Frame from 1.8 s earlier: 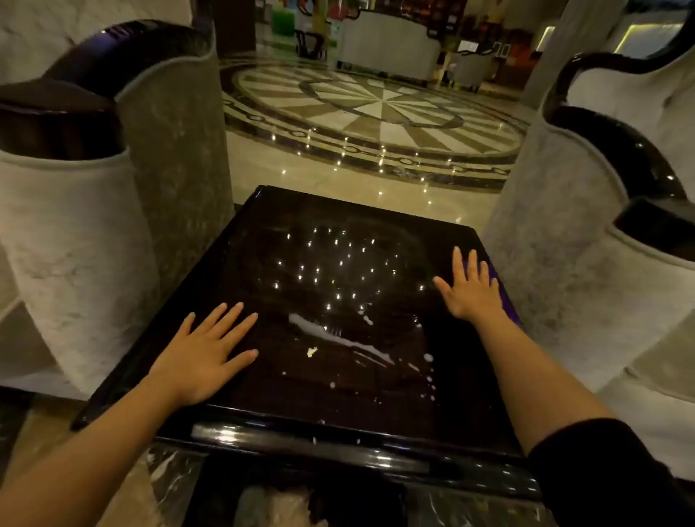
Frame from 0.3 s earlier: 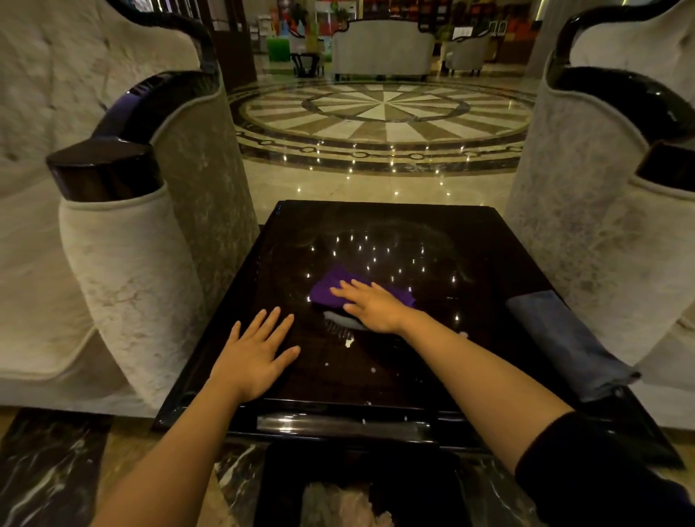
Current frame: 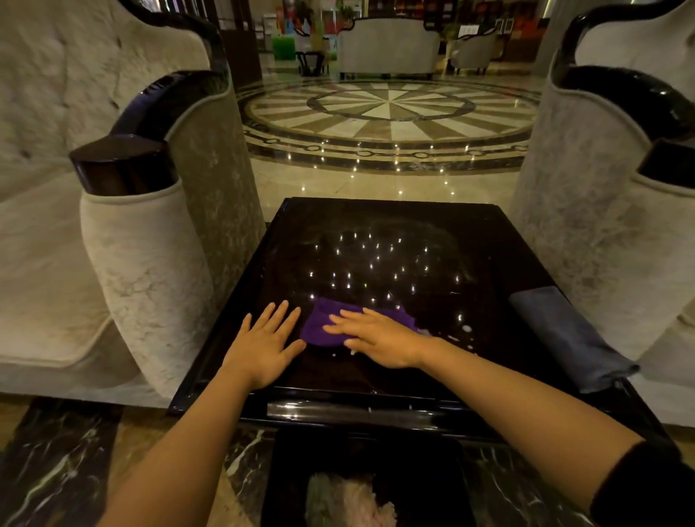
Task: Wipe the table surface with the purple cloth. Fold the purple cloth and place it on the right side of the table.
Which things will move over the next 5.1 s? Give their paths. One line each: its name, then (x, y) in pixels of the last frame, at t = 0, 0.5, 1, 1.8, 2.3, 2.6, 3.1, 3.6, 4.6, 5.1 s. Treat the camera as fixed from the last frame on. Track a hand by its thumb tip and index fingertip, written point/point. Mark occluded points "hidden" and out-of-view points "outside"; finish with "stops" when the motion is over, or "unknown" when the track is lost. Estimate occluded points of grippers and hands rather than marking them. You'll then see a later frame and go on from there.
purple cloth: (354, 325) (368, 402) (432, 354) (468, 310) (422, 331) (374, 363) (364, 441) (398, 420) (464, 299) (503, 254)
left hand: (303, 338)/(295, 304) (304, 337)/(296, 304) (304, 336)/(296, 304) (303, 337)/(297, 304) (301, 338)/(295, 305) (302, 339)/(295, 306) (303, 337)/(296, 306) (307, 322)/(301, 292) (459, 270)/(472, 259) (471, 226)/(476, 224)
right hand: (345, 341)/(324, 325) (360, 424)/(330, 405) (437, 321)/(414, 297) (455, 308)/(457, 280) (394, 329)/(395, 299) (354, 365)/(345, 329) (352, 455)/(325, 418) (391, 397)/(373, 370) (503, 300)/(475, 297) (529, 265)/(521, 244)

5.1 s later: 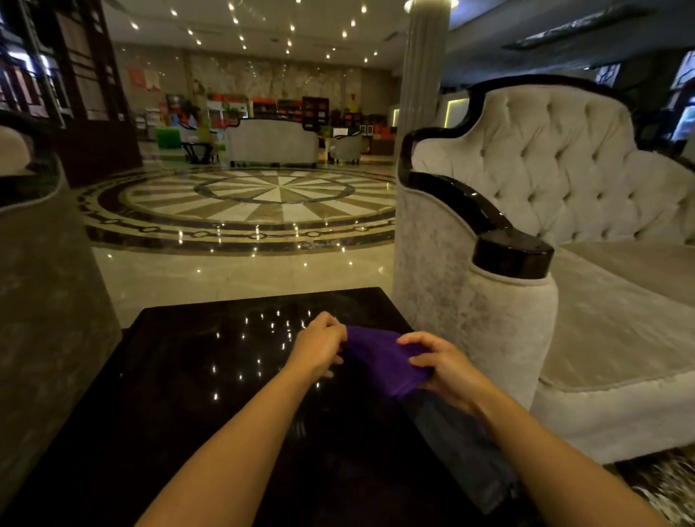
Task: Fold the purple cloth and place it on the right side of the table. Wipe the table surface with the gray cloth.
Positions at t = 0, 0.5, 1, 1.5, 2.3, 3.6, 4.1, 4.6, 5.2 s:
gray cloth: (462, 446) (462, 446) (462, 446) (460, 437) (229, 380) (215, 513) outside (308, 395) (317, 429)
left hand: (344, 334)/(349, 330) (375, 345)/(373, 321) (409, 371)/(408, 335) (416, 417)/(443, 403) (226, 395)/(244, 364) (143, 484)/(144, 445) (141, 485)/(143, 446) (143, 481)/(145, 442) (143, 479)/(145, 443)
right hand: (407, 366)/(394, 348) (411, 367)/(409, 354) (418, 364)/(426, 338) (439, 459)/(441, 409) (273, 385)/(245, 362) (193, 521)/(180, 476) outside (299, 387)/(294, 360) (309, 417)/(296, 395)

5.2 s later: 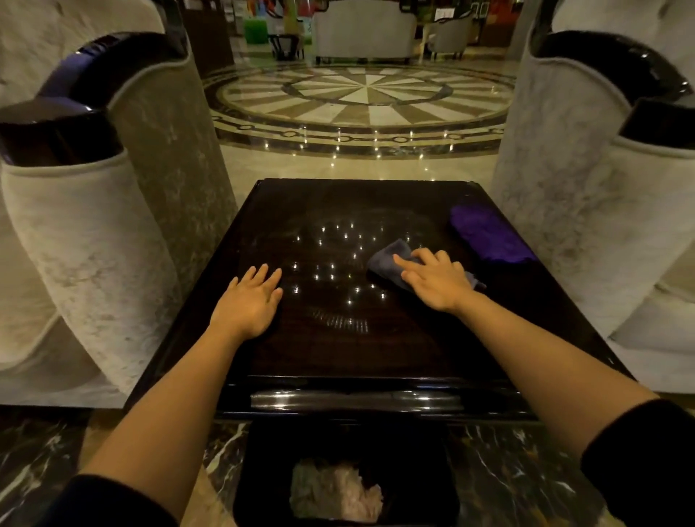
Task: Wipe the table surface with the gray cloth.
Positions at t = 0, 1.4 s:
gray cloth: (418, 268) (354, 368)
right hand: (404, 270)/(393, 254) (350, 401)/(315, 375)

